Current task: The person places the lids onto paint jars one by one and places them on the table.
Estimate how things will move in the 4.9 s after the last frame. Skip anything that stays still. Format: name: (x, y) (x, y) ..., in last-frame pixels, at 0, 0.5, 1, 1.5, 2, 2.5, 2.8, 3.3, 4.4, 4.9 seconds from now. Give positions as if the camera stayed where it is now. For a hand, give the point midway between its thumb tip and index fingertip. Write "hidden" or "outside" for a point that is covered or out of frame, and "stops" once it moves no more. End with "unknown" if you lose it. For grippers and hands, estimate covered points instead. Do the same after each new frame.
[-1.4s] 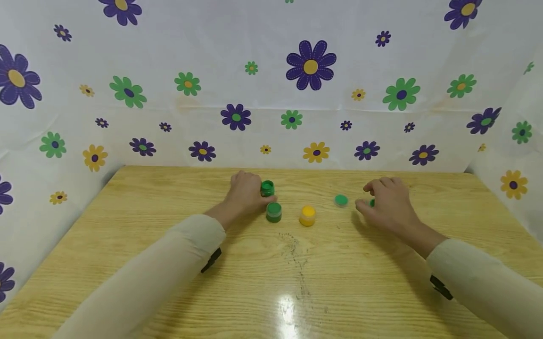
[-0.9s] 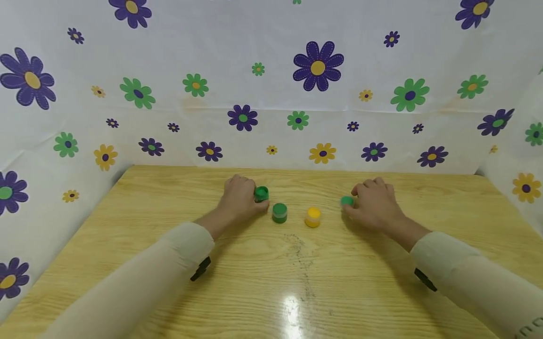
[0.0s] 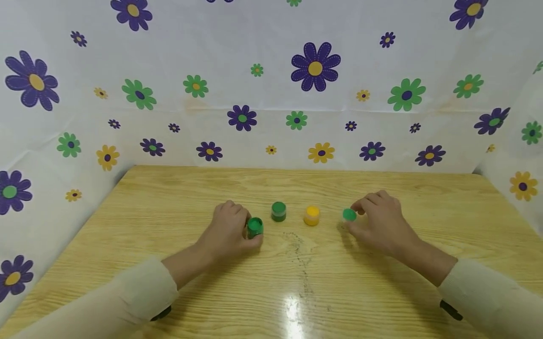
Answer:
small green paint jar: (255, 227) (278, 253) (300, 259) (303, 258) (304, 259) stops
round green jar lid: (349, 215) (336, 256) (322, 250) (315, 252) (309, 253) stops
left hand: (247, 227) (269, 253) (289, 258) (293, 254) stops
right hand: (337, 214) (324, 254) (312, 247) (305, 248) (300, 249) stops

